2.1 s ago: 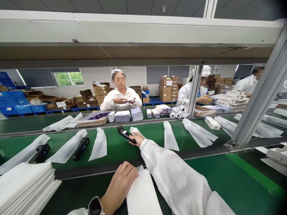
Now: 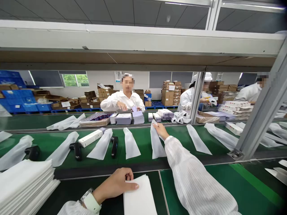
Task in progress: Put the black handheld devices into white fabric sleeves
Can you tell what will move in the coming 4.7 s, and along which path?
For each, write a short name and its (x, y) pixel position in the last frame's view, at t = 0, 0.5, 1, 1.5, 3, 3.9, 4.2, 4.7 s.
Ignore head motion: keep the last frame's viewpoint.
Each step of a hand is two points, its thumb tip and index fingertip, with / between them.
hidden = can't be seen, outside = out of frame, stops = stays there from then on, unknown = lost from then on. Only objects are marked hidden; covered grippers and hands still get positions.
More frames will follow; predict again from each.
black handheld device: (114, 146) (122, 142) (136, 144) (140, 147) hidden hidden hidden hidden
black handheld device: (77, 150) (77, 150) (77, 150) (77, 150) (77, 150) (142, 147) (137, 151) hidden
white fabric sleeve: (157, 142) (205, 144) stops
white fabric sleeve: (140, 197) (141, 196) (140, 202) (141, 200) (159, 138) (208, 141) stops
white fabric sleeve: hidden hidden hidden hidden (141, 197) (141, 204) (138, 206) (127, 196)
left hand: (137, 183)/(132, 183) (136, 177)/(134, 184) (136, 175)/(134, 177) (135, 173)/(134, 176) (139, 173)/(135, 173) (137, 177)/(136, 179) (136, 173)/(133, 180) (131, 160)/(129, 168)
right hand: (153, 123)/(153, 125) (116, 153)/(122, 150) (138, 145)/(142, 128) (140, 151)/(145, 128) (156, 126)/(157, 125) (141, 145)/(144, 131) (138, 145)/(141, 134) (134, 170)/(137, 173)

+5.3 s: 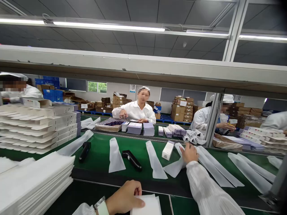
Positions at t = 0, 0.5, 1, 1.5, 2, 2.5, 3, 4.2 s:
black handheld device: (132, 159) (138, 157) (155, 150) (151, 166) hidden hidden hidden hidden
black handheld device: (85, 151) (85, 151) (85, 151) (85, 151) (85, 151) (85, 151) (126, 155) (156, 166)
white fabric sleeve: (178, 164) (217, 170) stops
white fabric sleeve: (146, 206) (150, 204) outside outside outside (176, 168) (186, 168) (186, 168)
white fabric sleeve: hidden hidden hidden hidden hidden (146, 213) (145, 210) outside
left hand: (143, 207)/(141, 200) (144, 197)/(147, 202) (145, 196)/(144, 200) (146, 194)/(140, 198) (145, 175)/(142, 179) (145, 203)/(141, 198) (141, 194)/(146, 197) (144, 204)/(140, 205)
right hand: (180, 145)/(181, 144) (140, 162)/(140, 154) (152, 151)/(157, 140) (147, 164)/(153, 146) (152, 189)/(147, 187) (168, 148)/(168, 143) (129, 165)/(129, 162) (154, 164)/(160, 143)

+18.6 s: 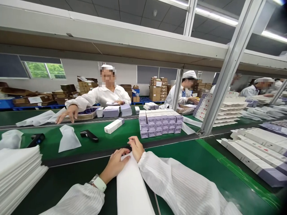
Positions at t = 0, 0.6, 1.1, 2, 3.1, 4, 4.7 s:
black handheld device: (90, 136) (90, 136) (90, 136) (116, 131) hidden hidden hidden
white fabric sleeve: (132, 186) (132, 183) (131, 175) (130, 176) (131, 159) (144, 128) (154, 129)
white fabric sleeve: hidden hidden hidden hidden hidden (129, 178) (134, 180)
left hand: (130, 155)/(131, 153) (128, 155)/(128, 155) (128, 153)/(129, 152) (126, 152)/(126, 158) (130, 123)/(131, 128) (124, 157)/(123, 158) (126, 154)/(125, 145)
right hand: (131, 141)/(129, 140) (130, 154)/(128, 151) (128, 152)/(129, 151) (121, 137)/(123, 131) (142, 117)/(131, 124) (144, 125)/(145, 127) (127, 152)/(127, 151)

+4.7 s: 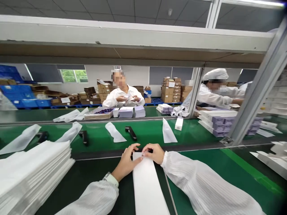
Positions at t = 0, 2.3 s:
left hand: (139, 156)/(138, 146) (135, 156)/(134, 154)

